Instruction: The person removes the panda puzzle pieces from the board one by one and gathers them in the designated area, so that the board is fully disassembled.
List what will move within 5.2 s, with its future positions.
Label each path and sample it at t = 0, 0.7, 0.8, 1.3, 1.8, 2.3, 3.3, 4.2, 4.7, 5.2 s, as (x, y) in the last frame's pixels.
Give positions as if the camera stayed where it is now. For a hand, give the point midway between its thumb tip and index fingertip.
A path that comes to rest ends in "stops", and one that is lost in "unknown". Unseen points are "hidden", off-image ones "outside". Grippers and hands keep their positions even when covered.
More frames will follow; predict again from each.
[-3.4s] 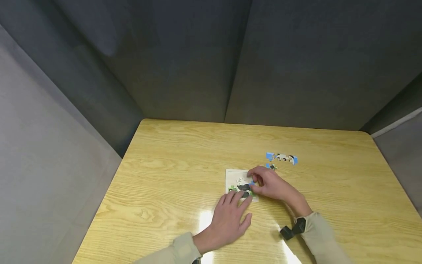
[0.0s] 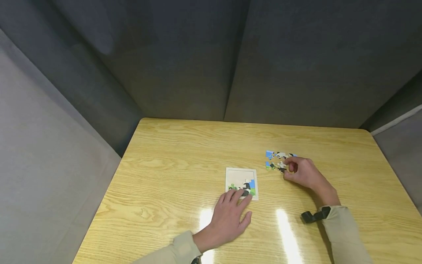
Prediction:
blue and black puzzle piece: (250, 184) (250, 184) (250, 184) (250, 185) (249, 183) (253, 180) (294, 168) stops
left hand: (256, 201) (255, 202) (256, 202) (256, 202) (256, 202) (256, 202) (256, 202) (256, 202) (256, 202) (245, 189)
right hand: (289, 168) (276, 174) (269, 178) (260, 184) (257, 183) (262, 180) (300, 169) (301, 169) (293, 168) (248, 186)

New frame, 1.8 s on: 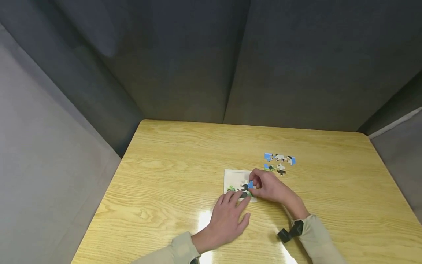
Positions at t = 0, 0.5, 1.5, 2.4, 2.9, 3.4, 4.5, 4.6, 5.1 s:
blue and black puzzle piece: (248, 185) (252, 182) (292, 170) stops
left hand: (255, 203) (254, 203) (254, 203) (254, 203) (254, 203) (244, 191) (236, 181) stops
right hand: (256, 185) (261, 182) (298, 171) (299, 171) (291, 170) (247, 188) (240, 188) stops

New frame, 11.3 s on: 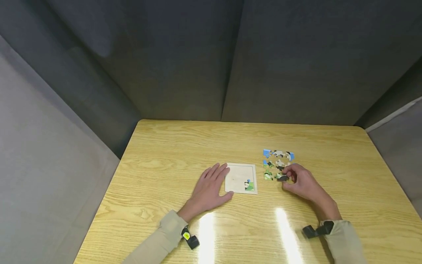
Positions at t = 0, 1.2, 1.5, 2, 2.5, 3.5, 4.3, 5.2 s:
green and white corner puzzle piece: (249, 186) (249, 186) (249, 186) (247, 184) (247, 184) (249, 191) (286, 176) (295, 178)
right hand: (287, 178) (280, 176) (260, 182) (255, 182) (254, 183) (257, 191) (292, 180) (300, 178)

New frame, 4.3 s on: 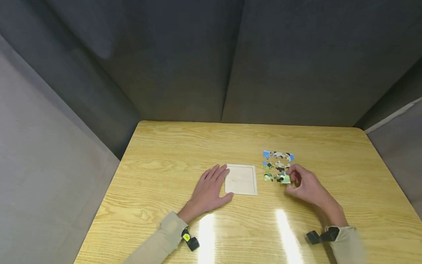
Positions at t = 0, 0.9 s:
green and white corner puzzle piece: (286, 177) (294, 179)

